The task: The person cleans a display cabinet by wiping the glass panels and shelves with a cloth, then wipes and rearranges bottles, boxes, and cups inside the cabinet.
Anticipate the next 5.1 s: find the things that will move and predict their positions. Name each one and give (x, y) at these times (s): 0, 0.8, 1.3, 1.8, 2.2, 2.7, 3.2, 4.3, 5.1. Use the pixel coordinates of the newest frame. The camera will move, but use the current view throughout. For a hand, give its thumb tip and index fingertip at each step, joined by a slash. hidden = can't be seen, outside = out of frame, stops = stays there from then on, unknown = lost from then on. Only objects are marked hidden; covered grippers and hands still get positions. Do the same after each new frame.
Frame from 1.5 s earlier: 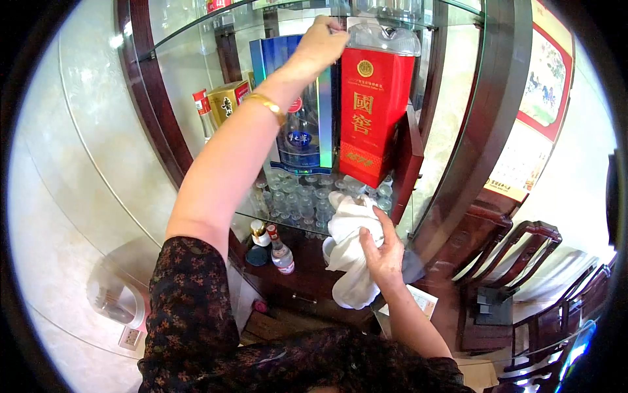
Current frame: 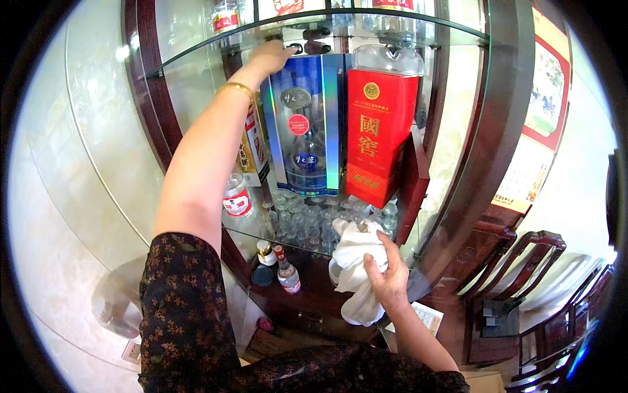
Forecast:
left hand: (298, 50)/(281, 50) (293, 50)/(288, 50) (307, 43)/(305, 51) (320, 41)/(318, 47) (292, 40)/(292, 43) (307, 46)/(305, 50) (320, 50)/(316, 52) (343, 167)/(337, 167) (351, 180)/(347, 176)

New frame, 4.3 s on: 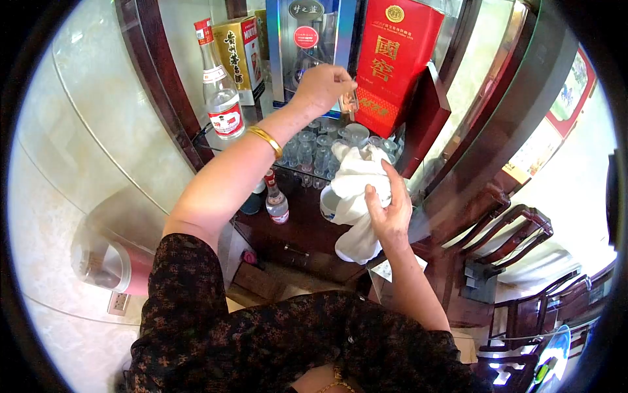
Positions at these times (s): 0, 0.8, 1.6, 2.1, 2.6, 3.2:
left hand: (354, 85)/(346, 86) (357, 104)/(353, 98) (359, 105)/(354, 101) (350, 93)/(351, 90) (351, 101)/(347, 97) (352, 106)/(351, 97)

